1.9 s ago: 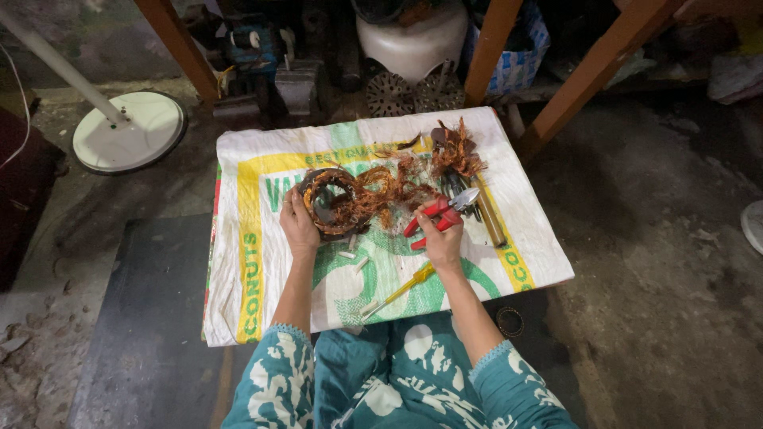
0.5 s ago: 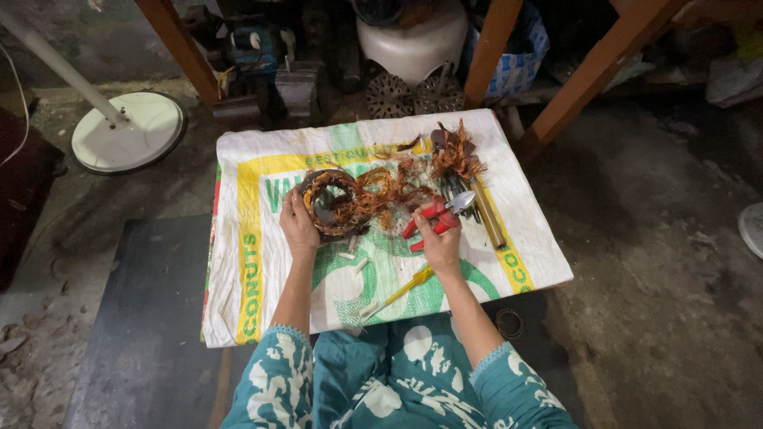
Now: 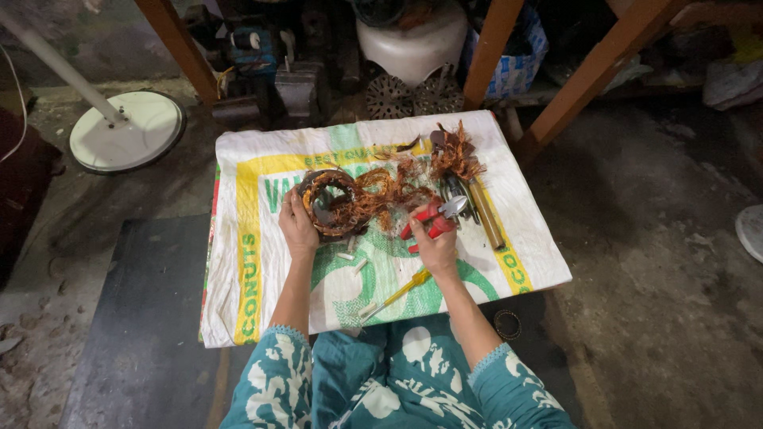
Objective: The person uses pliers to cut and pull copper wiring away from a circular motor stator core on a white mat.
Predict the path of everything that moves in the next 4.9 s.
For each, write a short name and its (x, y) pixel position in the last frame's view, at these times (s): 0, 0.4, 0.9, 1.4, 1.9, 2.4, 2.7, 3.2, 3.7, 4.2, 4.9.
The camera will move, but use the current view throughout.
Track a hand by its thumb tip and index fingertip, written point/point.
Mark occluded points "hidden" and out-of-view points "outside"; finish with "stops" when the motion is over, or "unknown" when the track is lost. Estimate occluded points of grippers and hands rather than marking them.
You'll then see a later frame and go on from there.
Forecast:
red-handled cutting pliers: (435, 219) (425, 218) (424, 199) (412, 210) (415, 213) (415, 213) (416, 203) (421, 212) (377, 304) (392, 250) (395, 258)
yellow screwdriver: (402, 290) (402, 290) (402, 290) (402, 290) (402, 283) (437, 193) (459, 213) stops
left hand: (294, 195)/(299, 185) (310, 188)/(303, 184) (310, 195)/(303, 186) stops
right hand: (411, 221)/(415, 216) (402, 227)/(406, 219) (403, 209)/(414, 209) (399, 211)/(412, 211) (416, 283)/(407, 274) (440, 201)/(443, 192) (402, 230)/(424, 213) (414, 238)/(427, 223) (400, 315)/(380, 307) (410, 265)/(393, 255) (417, 274)/(398, 262)

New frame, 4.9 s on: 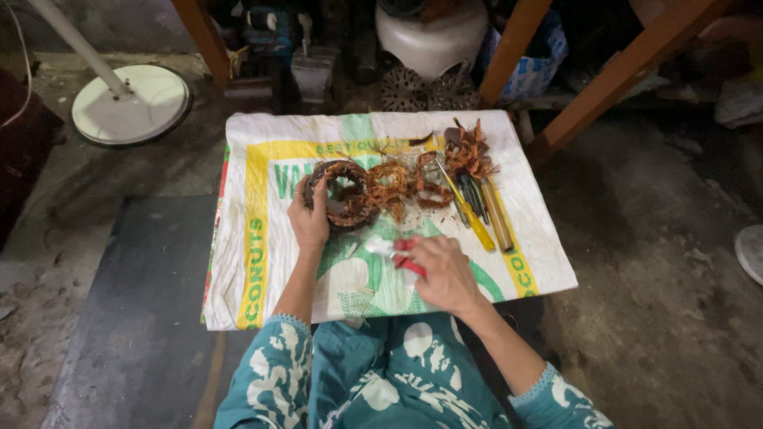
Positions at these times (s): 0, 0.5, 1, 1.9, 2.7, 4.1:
red-handled cutting pliers: (402, 254) (423, 232) (410, 230) (430, 225) (416, 230) (410, 224)
round motor stator with copper windings: (341, 194) (340, 193) (340, 193) (361, 196) stops
left hand: (321, 184)/(311, 176) (320, 184)/(310, 176) (325, 185)/(314, 174) (373, 171)/(354, 166) (384, 173)/(367, 148) (380, 174)/(369, 164)
right hand: (422, 272)/(404, 258) (430, 251)/(422, 237) (418, 246)/(414, 229) (432, 248)/(435, 227) (417, 253)/(423, 233) (428, 247)/(429, 238)

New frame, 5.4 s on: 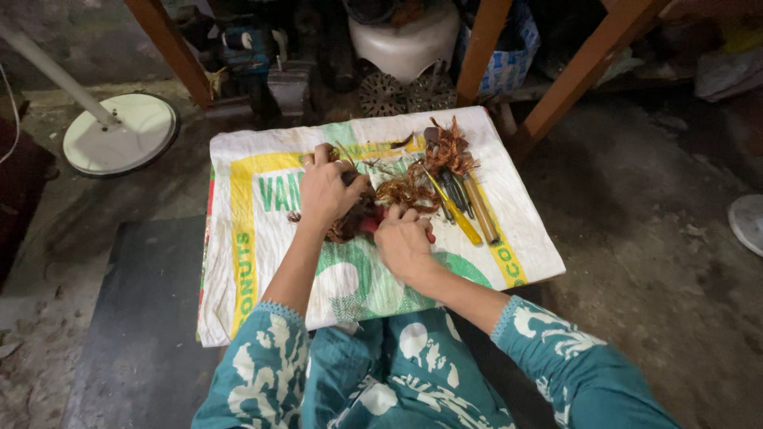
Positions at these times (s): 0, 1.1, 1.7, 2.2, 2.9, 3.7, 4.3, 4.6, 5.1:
red-handled cutting pliers: (379, 222) (388, 223) (387, 223) (395, 214) (385, 213) (397, 218) (390, 219) (392, 218) (385, 236)
left hand: (365, 179)/(354, 171) (356, 206)/(353, 173) (346, 195)/(335, 168) (365, 193)/(353, 167) (369, 196)/(357, 169) (361, 201)/(357, 169) (332, 202)/(324, 171) (353, 196)/(345, 169) (369, 194)/(354, 170)
right hand: (392, 235)/(401, 225) (411, 240)/(406, 236) (407, 240)/(401, 235) (408, 238)/(409, 220) (393, 232)/(400, 219) (417, 235)/(408, 227) (407, 229)/(404, 232) (403, 238)/(404, 232) (370, 247)/(389, 234)

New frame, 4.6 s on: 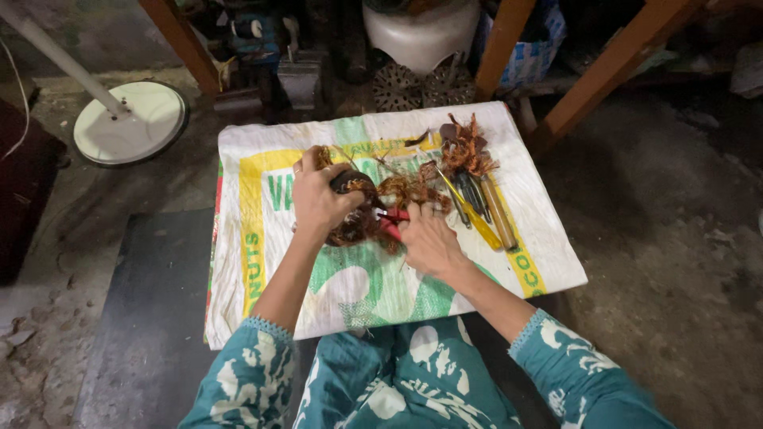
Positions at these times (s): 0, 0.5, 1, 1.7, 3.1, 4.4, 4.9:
red-handled cutting pliers: (396, 220) (389, 240) (390, 241) (411, 227) (410, 247) (417, 220) (409, 220)
left hand: (355, 198)/(347, 169) (373, 196)/(356, 170) (372, 198)/(358, 170) (372, 199)/(360, 169) (368, 198)/(350, 169) (367, 191)/(345, 166) (369, 192)/(346, 167)
right hand: (407, 241)/(408, 235) (373, 251)/(393, 238) (389, 256)/(398, 242) (425, 253)/(421, 236) (429, 273)/(425, 263) (445, 249)/(446, 224) (418, 237)/(426, 216)

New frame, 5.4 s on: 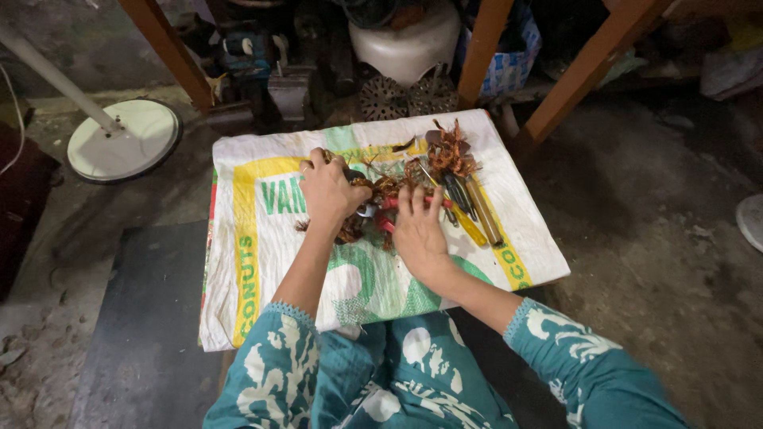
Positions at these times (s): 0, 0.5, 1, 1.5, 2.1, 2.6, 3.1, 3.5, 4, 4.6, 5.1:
red-handled cutting pliers: (393, 213) (391, 212) (396, 220) (393, 225) (404, 229) (403, 222) (392, 217) (391, 220) (418, 224) (428, 201) (428, 204)
right hand: (401, 228)/(411, 208) (400, 233)/(407, 228) (421, 235)/(417, 233) (410, 249)/(410, 251) (416, 251)/(404, 252) (407, 240)/(410, 223) (401, 232)/(403, 211) (414, 241)/(410, 232) (433, 249)/(426, 246) (431, 225)/(428, 215) (432, 233)/(422, 224)

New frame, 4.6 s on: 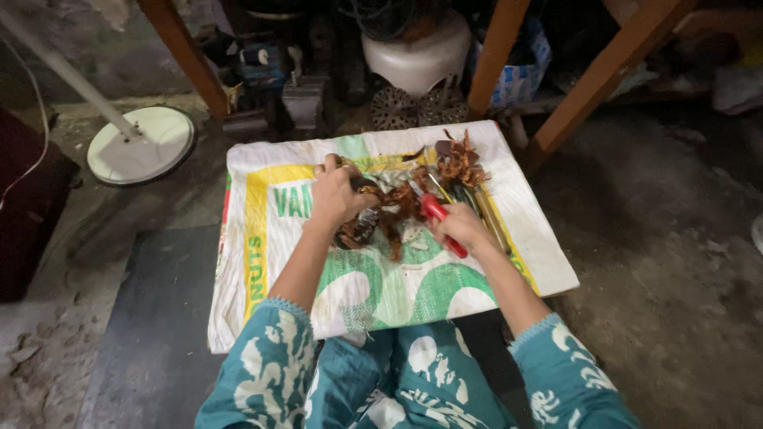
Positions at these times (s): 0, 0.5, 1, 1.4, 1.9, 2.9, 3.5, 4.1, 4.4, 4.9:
red-handled cutting pliers: (435, 213) (436, 216) (412, 239) (409, 227) (446, 227) (425, 226) (424, 222) (476, 198) (447, 197) (457, 197)
loose tangle of copper wire: (408, 198) (407, 201) (415, 199) (415, 199) (415, 199) (415, 199) (415, 199) (425, 202) (415, 198) (424, 197)
left hand: (374, 202)/(359, 178) (372, 199)/(349, 182) (386, 186)/(347, 178) (380, 180)/(348, 178) (383, 187)/(351, 179) stops
right hand: (438, 237)/(435, 228) (439, 245)/(429, 236) (428, 266)/(430, 258) (423, 252)/(425, 247) (454, 253)/(453, 250) (438, 253)/(442, 238) (431, 237)/(439, 218) (478, 223)/(491, 216) (451, 218)/(457, 213) (467, 227)/(469, 216)

